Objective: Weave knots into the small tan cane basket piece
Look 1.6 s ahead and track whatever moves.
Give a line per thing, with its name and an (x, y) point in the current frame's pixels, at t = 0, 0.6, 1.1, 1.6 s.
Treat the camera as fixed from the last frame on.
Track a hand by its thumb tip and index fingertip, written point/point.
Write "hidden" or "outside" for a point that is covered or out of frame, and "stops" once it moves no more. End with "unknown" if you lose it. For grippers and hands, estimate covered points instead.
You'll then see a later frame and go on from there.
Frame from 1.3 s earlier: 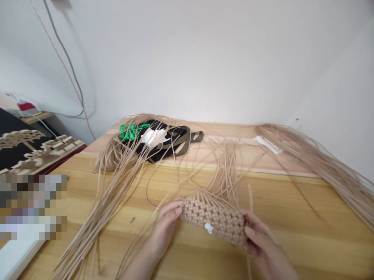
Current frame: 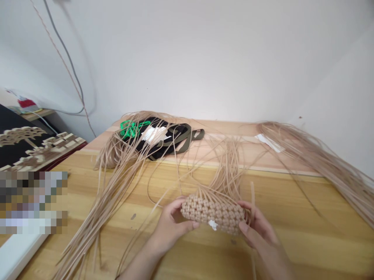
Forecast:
right hand: (240, 217)/(236, 204) (232, 217)/(239, 201) (228, 218)/(240, 202) (222, 221)/(233, 204)

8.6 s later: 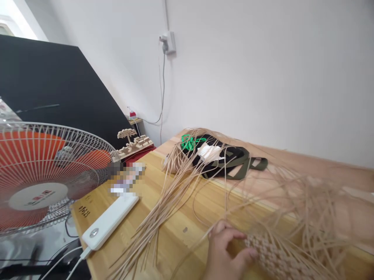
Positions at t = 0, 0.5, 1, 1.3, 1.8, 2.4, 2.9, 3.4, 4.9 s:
small tan woven cane basket piece: (279, 261) (295, 275) outside outside outside (293, 278) outside outside outside
left hand: (258, 252)/(247, 240) (254, 250)/(244, 230) (263, 265)/(251, 249) (261, 259)/(251, 250) (259, 252)/(247, 249) (252, 246)/(247, 248) (255, 249)/(250, 250) (254, 250)/(247, 247) outside/(263, 260)

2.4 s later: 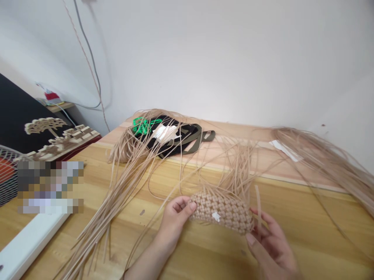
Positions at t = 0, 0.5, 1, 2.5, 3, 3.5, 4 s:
left hand: (195, 203)/(195, 205) (197, 204)/(196, 205) (197, 205)/(195, 204) (215, 229)/(206, 208) (206, 223)/(204, 206) (200, 221)/(202, 205) (196, 215)/(200, 207)
right hand: (246, 227)/(252, 210) (259, 231)/(256, 212) (249, 229)/(255, 211) (230, 230)/(255, 209) (233, 228)/(254, 208) (234, 227)/(253, 208) (235, 226)/(253, 207)

